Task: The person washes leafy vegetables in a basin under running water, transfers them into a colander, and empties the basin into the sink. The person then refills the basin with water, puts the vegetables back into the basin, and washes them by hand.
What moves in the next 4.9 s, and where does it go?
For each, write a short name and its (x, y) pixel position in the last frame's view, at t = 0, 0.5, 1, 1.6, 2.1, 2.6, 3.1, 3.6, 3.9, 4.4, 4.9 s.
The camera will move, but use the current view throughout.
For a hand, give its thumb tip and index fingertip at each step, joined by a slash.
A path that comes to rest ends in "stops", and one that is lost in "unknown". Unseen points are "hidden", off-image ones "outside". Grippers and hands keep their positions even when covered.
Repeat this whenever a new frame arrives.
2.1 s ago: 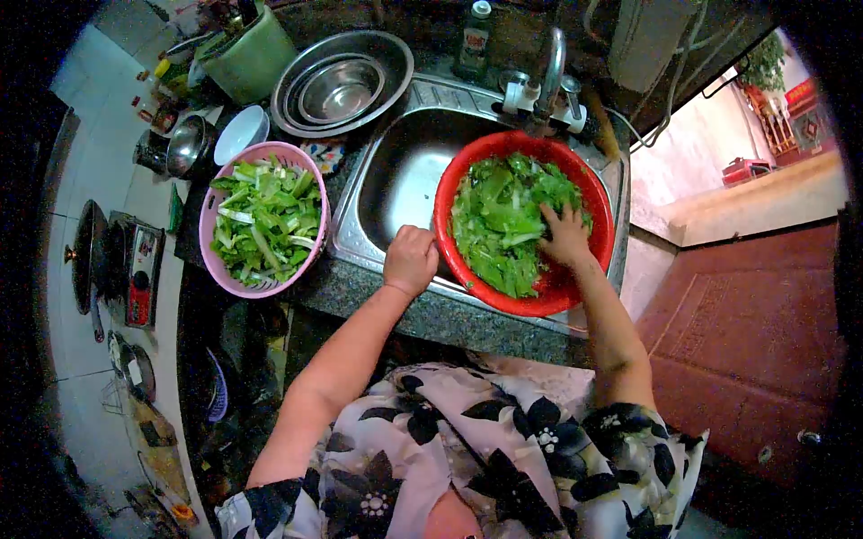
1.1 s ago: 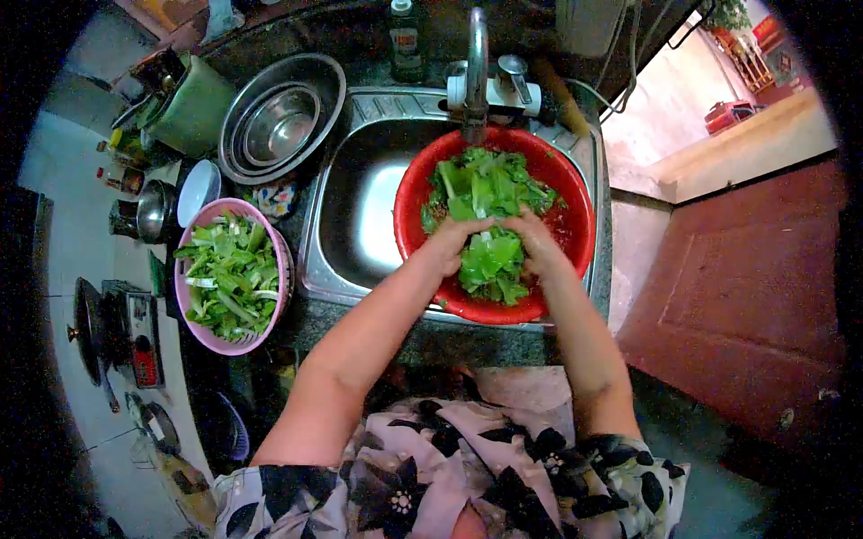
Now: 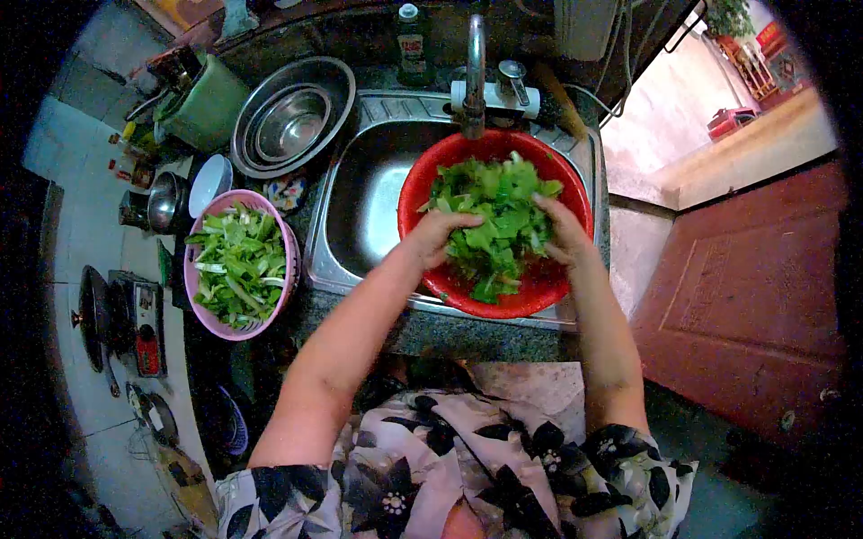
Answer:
large bunch of leafy greens: (494, 222) (489, 231) (499, 209) (498, 233) (495, 229) (491, 210) (494, 236) (503, 245) (503, 238) (505, 217) (531, 193)
left hand: (482, 220)/(487, 200) (483, 164)/(477, 160) (493, 222)/(493, 171) (483, 209)/(490, 214) (469, 242)/(469, 189) (478, 253)/(486, 229) (477, 223)/(470, 185) (491, 252)/(470, 224) (487, 214)/(502, 223) (477, 196)/(516, 197) (487, 202)/(488, 177)
right hand: (531, 194)/(512, 195) (504, 168)/(515, 167) (517, 211)/(513, 176) (510, 204)/(522, 197) (513, 248)/(513, 201) (515, 246)/(505, 226) (490, 207)/(486, 177) (514, 231)/(524, 211) (492, 247)/(519, 213) (514, 217)/(529, 181) (544, 199)/(566, 165)

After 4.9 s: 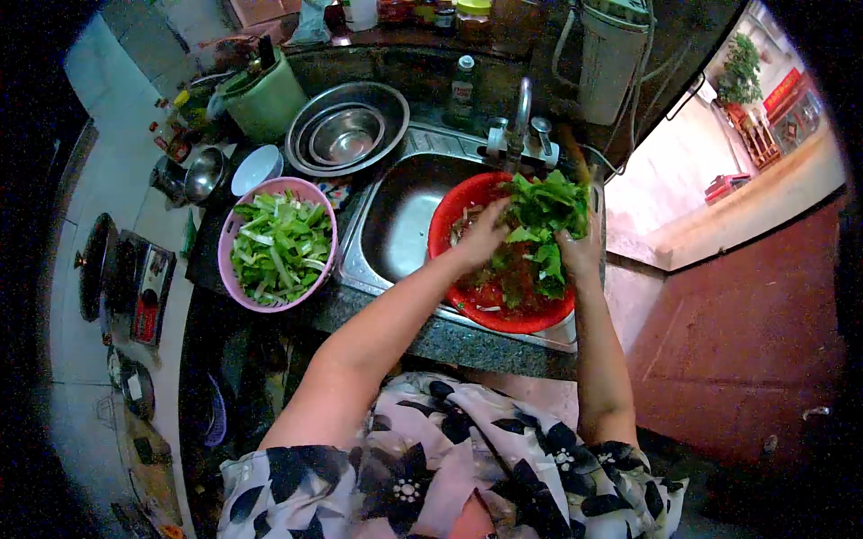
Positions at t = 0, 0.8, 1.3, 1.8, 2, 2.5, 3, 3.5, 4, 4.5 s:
large bunch of leafy greens: (546, 224) (541, 232) (517, 241) (259, 223) (272, 244) (274, 241) (261, 244) (279, 241) (278, 245) (262, 247)
left hand: (510, 228)/(512, 209) (499, 275)/(492, 269) (417, 249)/(420, 241) (205, 243)/(202, 234) (203, 246)/(215, 235) (216, 228)/(214, 212) (185, 216)/(188, 209) (223, 251)/(232, 247) (244, 207)/(249, 191) (212, 209)/(223, 196)
right hand: (556, 230)/(576, 204) (557, 231)/(576, 205) (519, 252)/(536, 217) (254, 239)/(241, 190) (263, 257)/(243, 234) (251, 262)/(238, 251) (255, 279)/(219, 236) (258, 273)/(242, 248) (250, 278)/(232, 231) (244, 287)/(221, 218)

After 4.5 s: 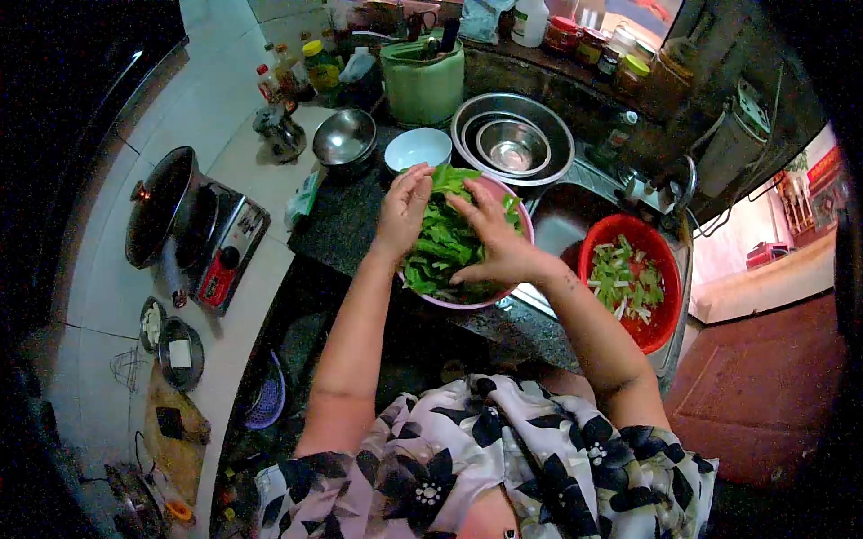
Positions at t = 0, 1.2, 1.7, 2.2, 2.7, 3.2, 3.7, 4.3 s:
large bunch of leafy greens: (449, 236) (468, 237) stops
handful of chopped stems and leaves: (624, 279) (624, 279) (624, 279) (624, 279) (624, 279) (624, 279) (628, 296) (612, 320)
left hand: (428, 181)/(430, 169) (458, 191)/(452, 186) (467, 190)/(455, 188) (495, 206)/(482, 196) (485, 210)/(483, 181) (477, 212)/(477, 195) (630, 267)/(636, 243) (628, 294)/(620, 290)
right hand: (457, 277)/(452, 196) (573, 131)/(513, 126) (561, 136)/(492, 135) (574, 134)/(513, 122) (607, 149)/(549, 135) (674, 280)/(667, 277) (636, 262)/(640, 244) (640, 300)/(627, 293)

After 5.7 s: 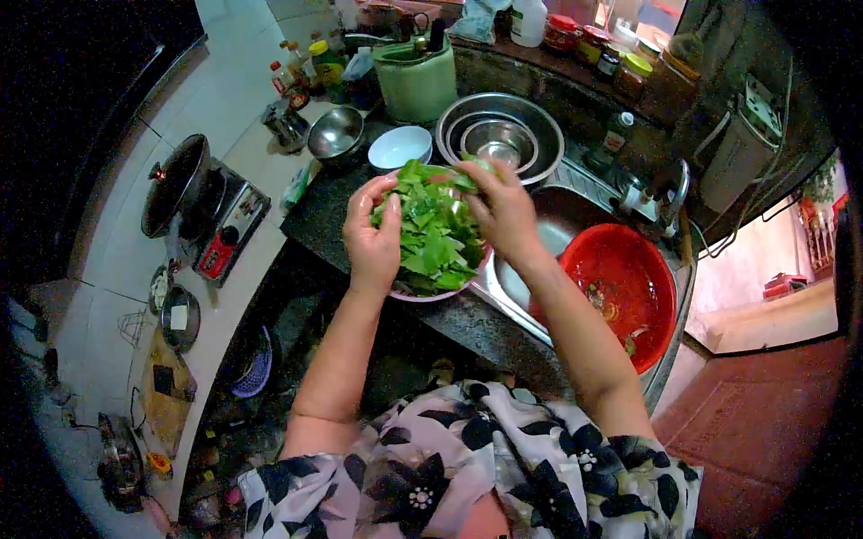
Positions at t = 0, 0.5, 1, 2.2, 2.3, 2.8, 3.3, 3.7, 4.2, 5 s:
small clump of leaf scraps: hidden hidden hidden (622, 301) (622, 301) (603, 318) (601, 337) hidden hidden (426, 180)
left hand: (395, 198)/(392, 182) (423, 241)/(411, 213) (375, 149)/(374, 138) (536, 264)/(547, 250) (583, 285)/(592, 274) (597, 290)/(588, 283) (602, 316)/(598, 328) (610, 297)/(629, 316) (611, 258)/(610, 240) (358, 176)/(347, 150)
right hand: (469, 198)/(463, 165) (423, 189)/(422, 173) (435, 174)/(431, 165) (569, 239)/(562, 226) (602, 278)/(599, 270) (617, 292)/(618, 280) (610, 318)/(596, 323) (612, 316)/(609, 322) (605, 230)/(600, 227) (453, 134)/(413, 139)

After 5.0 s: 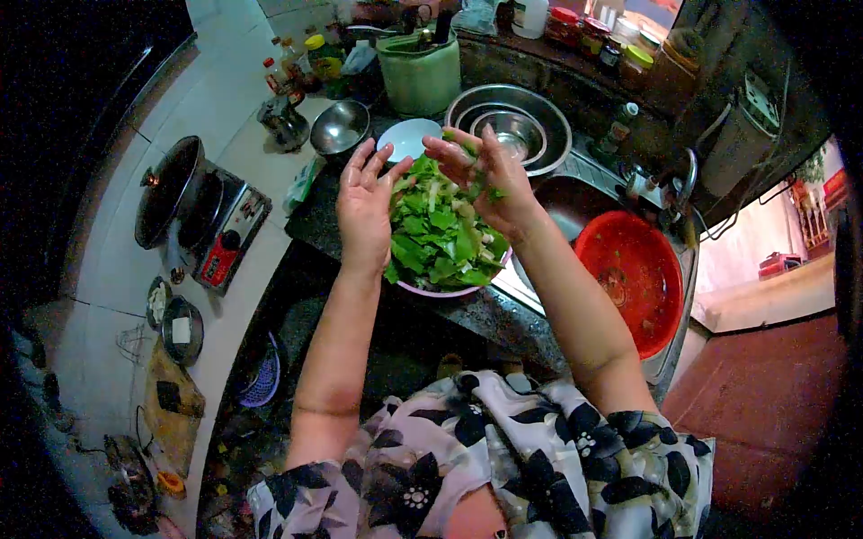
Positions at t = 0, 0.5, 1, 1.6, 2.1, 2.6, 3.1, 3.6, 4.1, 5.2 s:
small clump of leaf scraps: (469, 172) (483, 183) (494, 199) hidden hidden hidden hidden hidden hidden hidden
left hand: (391, 169)/(374, 142) (465, 189)/(461, 153) (472, 198)/(472, 184) (442, 204)/(462, 184) (428, 170)/(408, 125) (349, 153)/(380, 126) (577, 206)/(592, 195) (615, 271)/(619, 271) (572, 298)/(573, 289) (567, 276)/(560, 260)
right hand: (490, 125)/(443, 130) (497, 146)/(458, 139) (536, 126)/(463, 119) (525, 124)/(483, 117) (438, 198)/(436, 173) (451, 188)/(443, 160) (584, 230)/(584, 220) (652, 288)/(652, 283) (513, 233)/(513, 186) (609, 263)/(628, 256)

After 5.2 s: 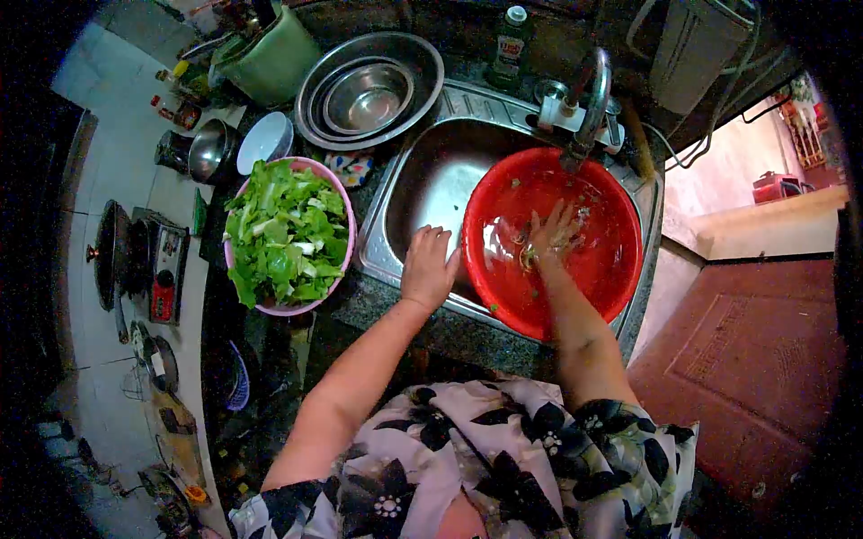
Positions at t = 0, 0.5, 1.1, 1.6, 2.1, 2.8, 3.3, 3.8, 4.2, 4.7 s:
red plastic basin: (552, 243) (552, 243) (552, 243) (552, 243) (552, 243) (560, 247) (574, 249) (627, 271) (641, 296) (616, 243)
left hand: (457, 252)/(446, 233) (457, 254)/(448, 237) (458, 254)/(449, 241) (457, 254)/(450, 242) (456, 254)/(449, 242) (481, 242)/(474, 223) (487, 220)/(493, 223) (518, 260)/(504, 242) (550, 245)/(550, 240) (564, 298)/(563, 301)
right hand: (536, 215)/(563, 202) (507, 217)/(531, 197) (496, 238)/(507, 210) (499, 271)/(500, 245) (516, 286)/(504, 258) (632, 265)/(651, 236) (652, 259)/(661, 227) (691, 259)/(705, 231) (726, 354)/(733, 317) (703, 149)/(687, 122)

